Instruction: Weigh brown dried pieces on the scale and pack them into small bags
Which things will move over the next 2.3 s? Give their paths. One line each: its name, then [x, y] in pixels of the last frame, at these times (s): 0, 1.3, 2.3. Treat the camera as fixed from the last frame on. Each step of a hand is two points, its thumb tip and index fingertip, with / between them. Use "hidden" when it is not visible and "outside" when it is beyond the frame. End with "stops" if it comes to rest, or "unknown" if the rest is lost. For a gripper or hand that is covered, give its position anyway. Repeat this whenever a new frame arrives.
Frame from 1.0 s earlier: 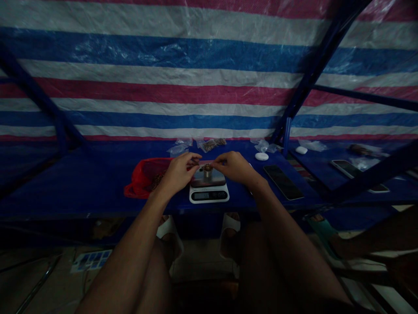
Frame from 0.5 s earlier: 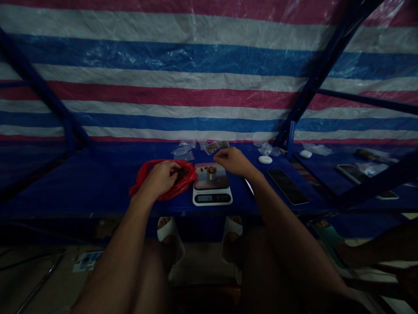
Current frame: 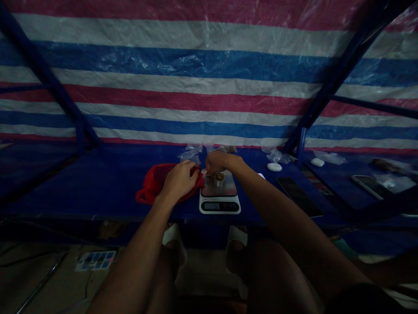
right hand: [210, 176]/[210, 174] [221, 173]/[217, 176] [212, 166]/[209, 168]

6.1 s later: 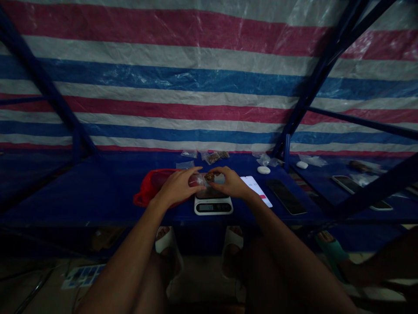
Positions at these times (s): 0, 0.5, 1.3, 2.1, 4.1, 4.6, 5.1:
small metal cup: [210, 179] [210, 180] [198, 163] [212, 180] stops
small clear plastic bag: [199, 181] [200, 180] [192, 167] [200, 157] [198, 169] stops
left hand: [205, 187]/[202, 168] [206, 185]/[204, 169] [205, 173]/[197, 152] [205, 158]/[200, 150] [173, 188]/[173, 187] [181, 177]/[185, 178] [218, 173]/[221, 169]
right hand: [211, 184]/[207, 175] [207, 186]/[202, 179] [194, 163]/[192, 160] [213, 186]/[208, 176] [216, 170]/[214, 172] [214, 171]/[212, 172] [218, 169]/[215, 170]

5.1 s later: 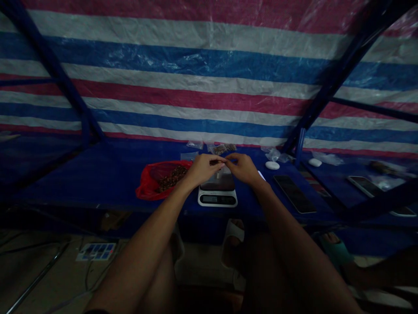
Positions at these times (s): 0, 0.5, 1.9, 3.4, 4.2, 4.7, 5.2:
left hand: [224, 165]/[228, 161] [223, 168]/[227, 164] [181, 174]/[186, 175] unknown

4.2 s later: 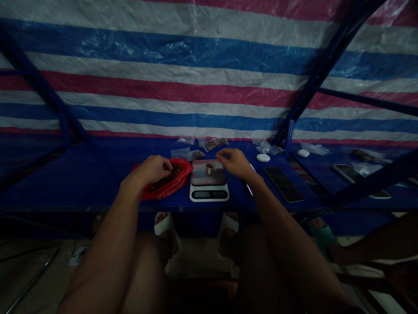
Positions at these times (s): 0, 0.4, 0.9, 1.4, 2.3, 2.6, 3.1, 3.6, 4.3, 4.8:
left hand: [169, 173]/[172, 173] [175, 170]/[176, 170] [203, 159]/[205, 158] [212, 166]/[217, 163] [172, 181]/[176, 179] [173, 180]/[179, 176] [173, 172]/[175, 171] [206, 160]/[207, 157] [206, 164]/[215, 166] [171, 168]/[178, 167]

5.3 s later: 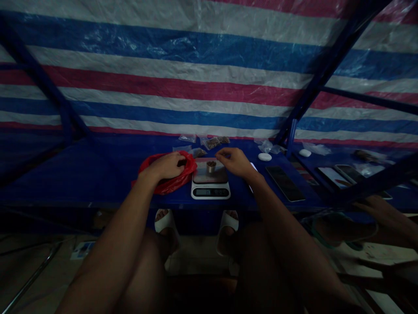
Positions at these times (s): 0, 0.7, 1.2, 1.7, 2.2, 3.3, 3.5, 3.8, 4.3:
right hand: [217, 156]/[214, 158] [218, 156]/[214, 159] [216, 157]/[213, 159] [217, 156]/[213, 159] [217, 157]/[213, 159] [223, 166]/[218, 167] [222, 157]/[218, 157] [215, 158]/[213, 156] [214, 156]/[210, 154]

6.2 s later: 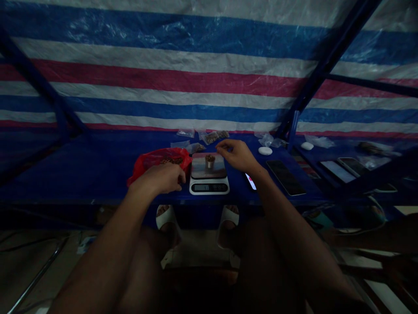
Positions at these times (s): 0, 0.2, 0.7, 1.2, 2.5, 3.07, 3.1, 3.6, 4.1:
small clear plastic bag: hidden hidden hidden hidden [193, 148] [193, 147] [193, 147] [172, 132] [194, 157]
left hand: [177, 186]/[184, 184] [175, 181]/[181, 183] [207, 155]/[212, 155] [207, 155]/[212, 156] [190, 155]/[187, 143] [191, 150]/[186, 141] [191, 149]/[186, 140] [176, 127]/[167, 117] [200, 161]/[198, 146]
right hand: [218, 149]/[214, 150] [216, 149]/[213, 151] [218, 150]/[214, 152] [219, 150]/[215, 152] [221, 150]/[217, 152] [221, 152]/[217, 153] [221, 152]/[217, 153] [216, 163]/[213, 155] [211, 165]/[210, 159]

